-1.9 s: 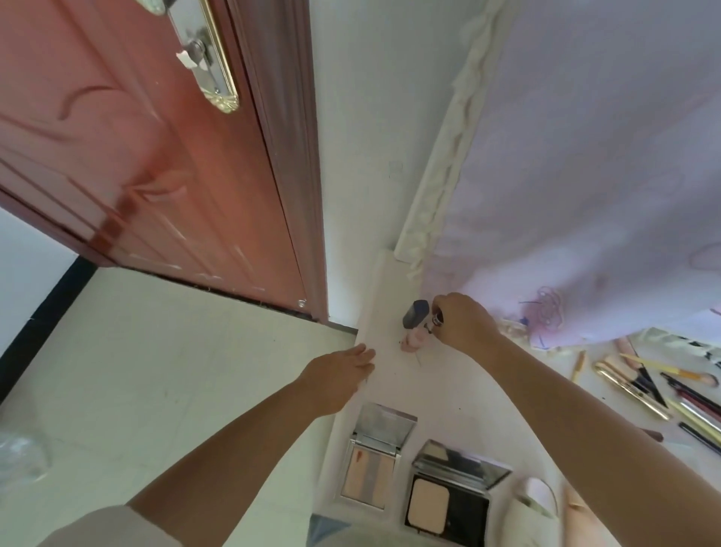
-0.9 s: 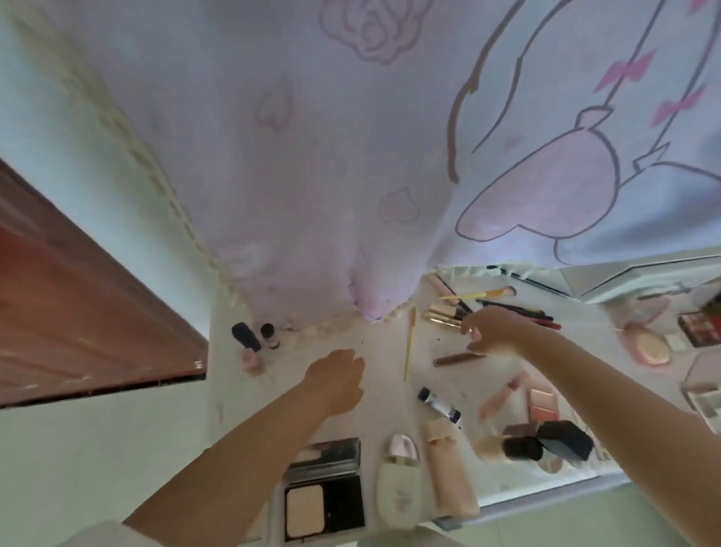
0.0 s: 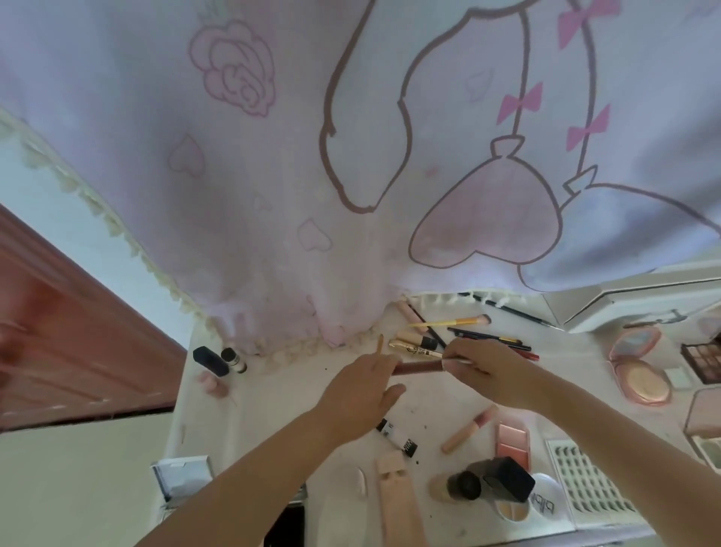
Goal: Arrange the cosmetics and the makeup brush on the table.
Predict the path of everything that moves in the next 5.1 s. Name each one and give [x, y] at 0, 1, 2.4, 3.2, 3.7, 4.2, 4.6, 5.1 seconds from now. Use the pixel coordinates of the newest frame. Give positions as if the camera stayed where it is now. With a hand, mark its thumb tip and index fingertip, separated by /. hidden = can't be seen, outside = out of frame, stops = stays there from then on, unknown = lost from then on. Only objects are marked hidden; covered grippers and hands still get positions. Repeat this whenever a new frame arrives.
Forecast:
brown lip gloss with silver cap: [428, 365] [478, 202] [478, 139] [399, 181] [356, 272] [286, 394] [294, 385] [293, 389]
small white tube with black cap and label: [397, 438] [397, 438] [397, 438] [397, 438] [397, 438] [397, 438] [395, 435] [378, 351]
left hand: [402, 380]/[399, 357] [433, 212]/[423, 206] [411, 143]/[398, 124] [351, 181]/[345, 158] [319, 290]/[311, 286] [284, 398]/[276, 399] [298, 392]/[286, 406] [338, 366]/[337, 351]
right hand: [439, 360]/[440, 369] [508, 192]/[535, 181] [530, 124]/[546, 144] [448, 187]/[453, 118] [375, 270]/[372, 217] [393, 407]/[401, 395] [376, 436]/[394, 420] [391, 333]/[403, 352]

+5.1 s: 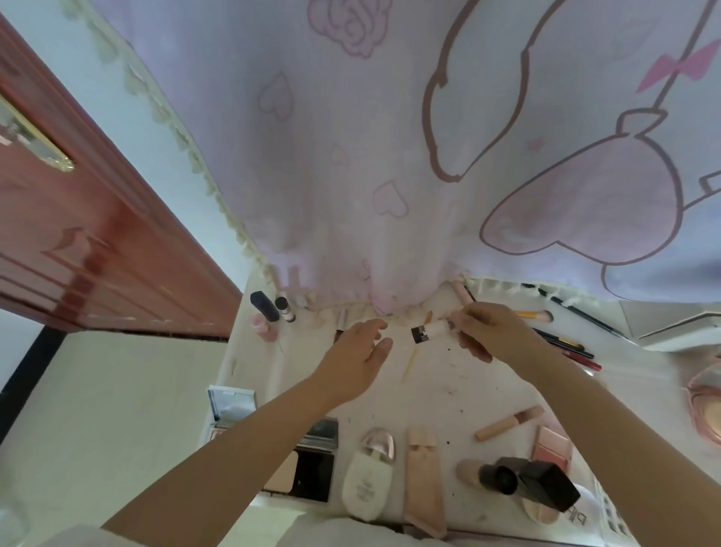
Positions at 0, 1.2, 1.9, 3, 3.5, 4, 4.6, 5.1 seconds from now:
brown lip gloss with silver cap: [339, 335] [339, 335] [339, 335] [339, 335] [339, 335] [339, 335] [337, 339] [352, 361]
small white tube with black cap and label: [434, 330] [466, 290] [480, 302] [288, 322] hidden hidden [287, 332] [287, 332]
left hand: [389, 337]/[388, 322] [433, 290]/[436, 278] [438, 307]/[449, 291] [296, 334]/[296, 330] unknown
right hand: [449, 315]/[459, 336] [478, 300]/[484, 256] [486, 310]/[495, 283] [403, 381]/[408, 349] [401, 391]/[419, 345] [426, 372]/[431, 340] [477, 358]/[481, 353] [493, 304]/[502, 333]

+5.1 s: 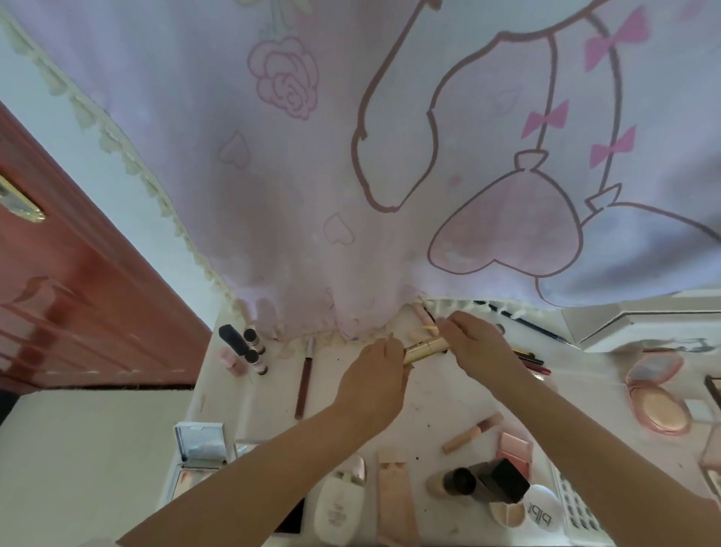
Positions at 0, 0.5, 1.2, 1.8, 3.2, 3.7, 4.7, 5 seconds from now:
gold mascara tube: [424, 351] [413, 350] [395, 345] [402, 361] [373, 361] [330, 364] [327, 345] [325, 365]
beige concealer bottle with black cap: [419, 335] [419, 335] [419, 335] [419, 335] [419, 335] [419, 335] [419, 335] [420, 353]
left hand: [410, 362]/[395, 350] [409, 356]/[392, 358] [364, 376]/[357, 353] [366, 406]/[357, 375] [362, 383]/[343, 363] [339, 374]/[323, 389] [349, 363]/[337, 366] [355, 362]/[349, 355]
right hand: [437, 316]/[446, 341] [430, 316]/[430, 340] [414, 335]/[409, 350] [413, 363]/[401, 341] [386, 357]/[369, 346] [408, 424]/[412, 360] [430, 351]/[426, 338] [431, 352]/[430, 351]

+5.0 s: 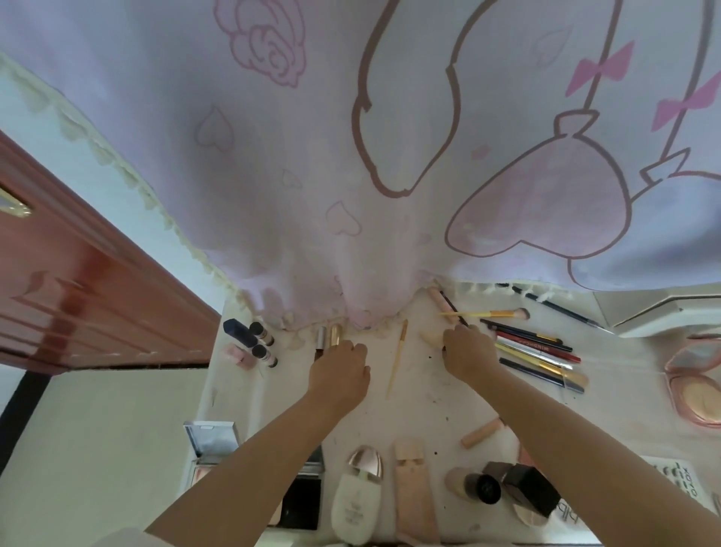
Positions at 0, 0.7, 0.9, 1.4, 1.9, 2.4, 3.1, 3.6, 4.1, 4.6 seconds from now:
beige concealer bottle with black cap: [436, 343] [439, 378] [438, 389] [455, 415] [456, 421] [436, 419] [420, 411] [411, 398] [403, 395] [346, 381]
left hand: [367, 354]/[360, 346] [408, 333]/[416, 363] [401, 343]/[413, 373] [445, 403]/[436, 408] [443, 404]/[436, 408] [413, 399]/[406, 406] [401, 391]/[396, 403] [387, 382]/[380, 394] [380, 381]/[376, 390] [332, 385]/[333, 391]
right hand: [448, 340]/[447, 338] [452, 340]/[439, 358] [458, 345]/[446, 345] [452, 361]/[456, 384] [459, 380]/[463, 396] [452, 405]/[441, 387] [436, 376]/[432, 391] [425, 392]/[414, 372] [412, 386]/[402, 348] [364, 375]/[353, 336]

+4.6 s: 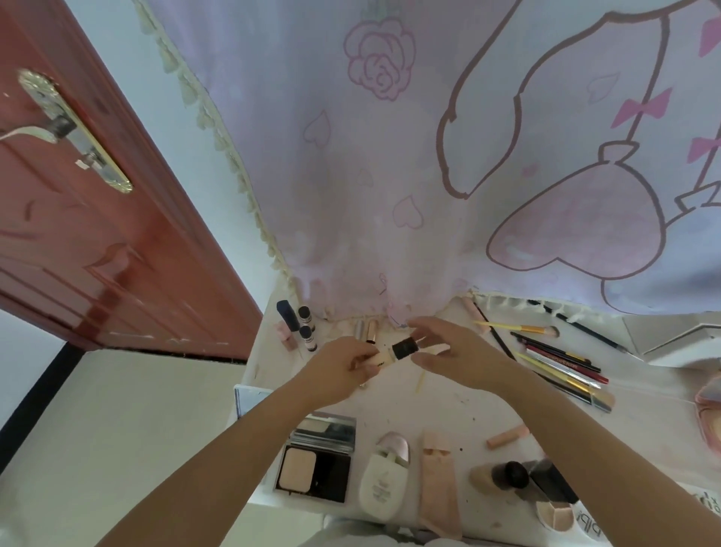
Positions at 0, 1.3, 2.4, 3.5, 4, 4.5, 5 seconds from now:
beige concealer bottle with black cap: [394, 353] [277, 357] stops
pale pink lipstick tube: [474, 312] [474, 312] [474, 312] hidden [532, 282] [623, 214] [607, 227]
left hand: [377, 361]/[376, 368] [283, 369]/[287, 358] [407, 348]/[412, 336] [426, 386]/[405, 342] [504, 289]/[501, 269] [574, 220]/[535, 235] [563, 230]/[521, 253]
right hand: [408, 353]/[399, 321] [368, 364]/[398, 346] [494, 344]/[494, 355] [459, 325]/[456, 327] [535, 281]/[540, 280] [636, 195]/[644, 227] [663, 189]/[666, 205]

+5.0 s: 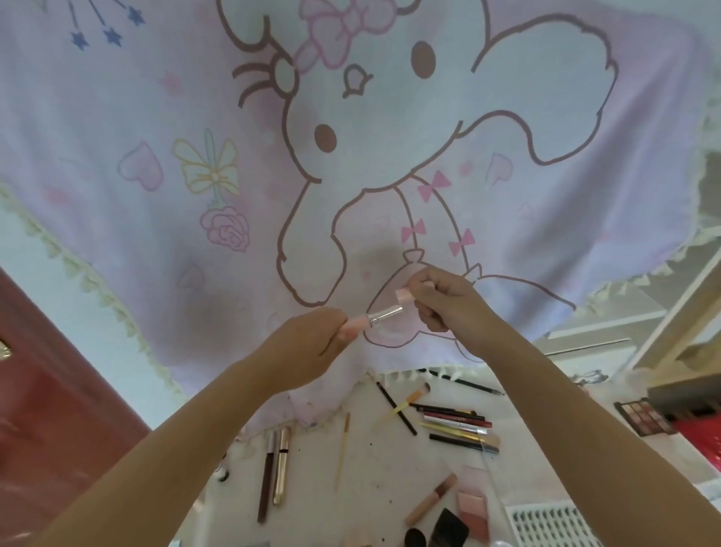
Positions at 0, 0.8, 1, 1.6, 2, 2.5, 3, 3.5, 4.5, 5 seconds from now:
pale pink lipstick tube: [363, 323] [286, 380] [247, 519] [247, 519] [255, 544] [262, 446] [252, 418] [247, 468] [205, 470] [211, 476]
left hand: [359, 324]/[337, 346] [280, 368]/[288, 379] [235, 410]/[250, 414] [273, 512]/[281, 506] outside [294, 452]/[295, 453] [276, 432]/[274, 424] [279, 480]/[284, 472] [217, 496]/[220, 496] [225, 504]/[226, 510]
right hand: [412, 286]/[409, 297] [316, 342]/[312, 354] [305, 366]/[302, 375] [320, 422]/[317, 428] [328, 440]/[327, 447] [345, 423]/[346, 419] [322, 408]/[315, 401] [277, 458]/[273, 436] [340, 492]/[329, 446] [347, 489]/[335, 451]

